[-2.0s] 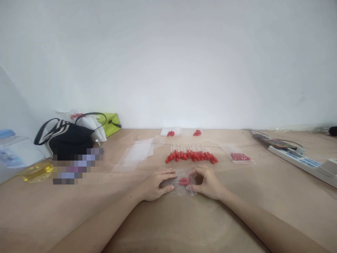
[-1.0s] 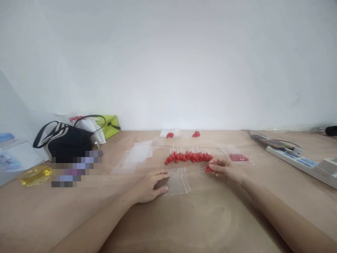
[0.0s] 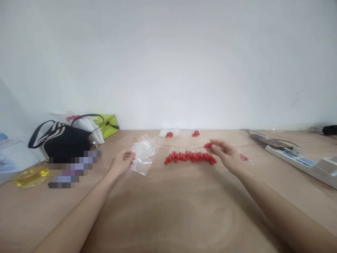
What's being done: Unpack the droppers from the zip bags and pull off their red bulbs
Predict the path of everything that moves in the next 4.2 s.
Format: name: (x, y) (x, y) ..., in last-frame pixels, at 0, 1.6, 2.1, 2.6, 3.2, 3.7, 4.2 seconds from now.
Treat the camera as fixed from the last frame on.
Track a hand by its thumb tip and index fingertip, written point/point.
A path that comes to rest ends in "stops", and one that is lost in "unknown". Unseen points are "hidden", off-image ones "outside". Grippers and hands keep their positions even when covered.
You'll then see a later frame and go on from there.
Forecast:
clear zip bag: (142, 155) (136, 155) (133, 159) stops
clear zip bag: (243, 157) (246, 140) (176, 195) (175, 192) (175, 194) (174, 193) (169, 194)
left hand: (137, 155)/(134, 158) (146, 165)/(144, 158) (154, 166)/(157, 157) (172, 190)/(175, 173) (186, 186)/(188, 185) (185, 183)/(184, 185) (180, 178)/(180, 183)
right hand: (211, 147)/(208, 142) (245, 144)/(244, 148) (183, 189)/(181, 181) (184, 180)/(185, 169) (181, 178)/(189, 168) (183, 178)/(187, 167) (187, 186)/(184, 185)

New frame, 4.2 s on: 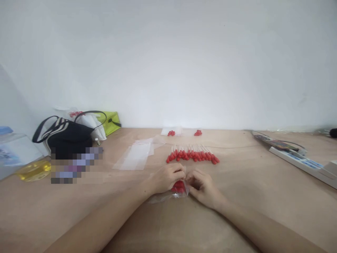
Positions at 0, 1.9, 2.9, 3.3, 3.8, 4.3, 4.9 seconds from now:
clear zip bag: (171, 193) (168, 192) (179, 185) (177, 184) (178, 185) (178, 186) (173, 189)
bunch of red-bulb droppers: hidden hidden hidden hidden (190, 180) (206, 171) (187, 166)
left hand: (182, 177)/(182, 182) (181, 178)/(184, 181) (174, 186)/(178, 173) (174, 185)/(179, 176) (173, 185)/(179, 177) (172, 189)/(178, 176) (186, 164)/(188, 167)
right hand: (188, 185)/(186, 184) (187, 187)/(190, 193) (187, 196)/(184, 179) (186, 187)/(187, 181) (192, 185)/(194, 180) (211, 171)/(213, 167) (192, 182)/(186, 180)

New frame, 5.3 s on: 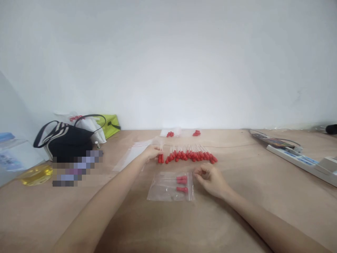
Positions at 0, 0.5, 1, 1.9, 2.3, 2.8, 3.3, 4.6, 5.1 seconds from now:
bunch of red-bulb droppers: (178, 183) (178, 183) (178, 183) (180, 185) (189, 186) (204, 177) (214, 150) (162, 156) (160, 156)
right hand: (197, 174)/(196, 179) (190, 184)/(190, 186) (190, 184)/(190, 185) (185, 196)/(183, 185) (193, 195)/(192, 189) (207, 183)/(206, 179) (214, 155)/(214, 153) (186, 201)/(181, 188) (186, 203)/(181, 191)

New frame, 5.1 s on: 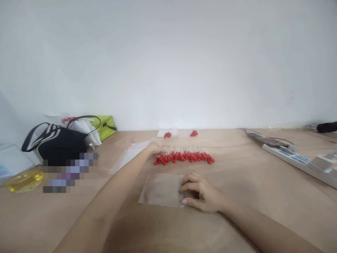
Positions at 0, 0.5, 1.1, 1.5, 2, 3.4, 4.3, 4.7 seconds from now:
clear zip bag: (163, 190) (164, 191) (160, 197) (134, 155) (132, 157) (128, 161) (128, 161) hidden
red dropper bulb: hidden hidden hidden hidden hidden (172, 175) (174, 176) (156, 171)
clear glass dropper tube: hidden hidden hidden hidden hidden (183, 175) (181, 176) (193, 171)
right hand: (184, 206)/(178, 194) (183, 199)/(180, 194) (183, 203)/(175, 186) (182, 200)/(176, 186) (183, 199)/(176, 184) (183, 178)/(183, 170) (183, 177)/(185, 180) (198, 170)/(196, 171)

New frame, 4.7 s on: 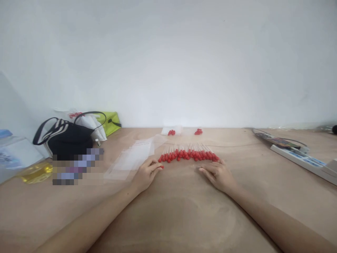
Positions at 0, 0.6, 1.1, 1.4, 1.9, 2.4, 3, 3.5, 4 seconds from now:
red dropper bulb: (161, 168) (151, 161) stops
red dropper bulb: hidden hidden hidden (161, 158) (162, 160) (180, 171) (181, 175) (172, 171) (150, 156)
clear glass dropper tube: hidden hidden hidden hidden hidden (188, 171) (188, 175) (196, 173) (195, 166)
left hand: (160, 167)/(163, 167) (152, 164)/(152, 162) (156, 166)/(154, 161) (161, 158)/(158, 160) (161, 162)/(160, 162) (178, 171)/(176, 172) (179, 174)/(179, 177) (171, 172)/(173, 175) (152, 158)/(150, 154)
right hand: (203, 169)/(201, 169) (198, 166)/(198, 170) (191, 173)/(192, 168) (194, 168)/(194, 164) (199, 166)/(202, 151) (191, 172)/(187, 168) (191, 176)/(191, 177) (198, 173)/(197, 175) (203, 166)/(201, 170)

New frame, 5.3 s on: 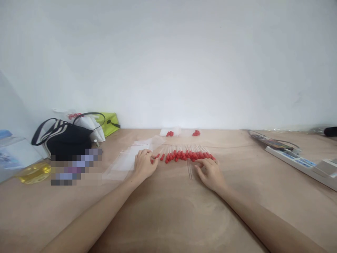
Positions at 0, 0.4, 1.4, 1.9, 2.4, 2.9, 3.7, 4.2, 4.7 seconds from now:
red dropper bulb: (157, 157) (172, 174) (175, 183) (159, 171) (145, 156) (145, 161) (145, 163) stops
clear glass dropper tube: hidden (181, 173) (182, 184) (194, 177) (193, 168) (192, 169) (192, 170) hidden hidden
red dropper bulb: (162, 157) (162, 157) (162, 157) (162, 157) (162, 157) (162, 157) (167, 167) (171, 175) (174, 178)
clear glass dropper tube: hidden hidden (166, 150) (166, 150) (166, 150) (166, 150) (164, 147) (181, 175) (181, 178)
left hand: (157, 159)/(156, 160) (167, 177)/(169, 175) (174, 183)/(173, 186) (161, 172)/(164, 173) (145, 157)/(144, 153) (148, 159)/(147, 160) (161, 152)/(159, 156) (169, 175)/(167, 178) (175, 180)/(177, 177)
right hand: (198, 166)/(196, 163) (188, 178)/(185, 166) (187, 184)/(185, 187) (198, 177)/(196, 181) (195, 164)/(194, 169) (186, 172)/(189, 169) (196, 169)/(194, 171) (185, 180)/(183, 168) (184, 179)/(181, 177)

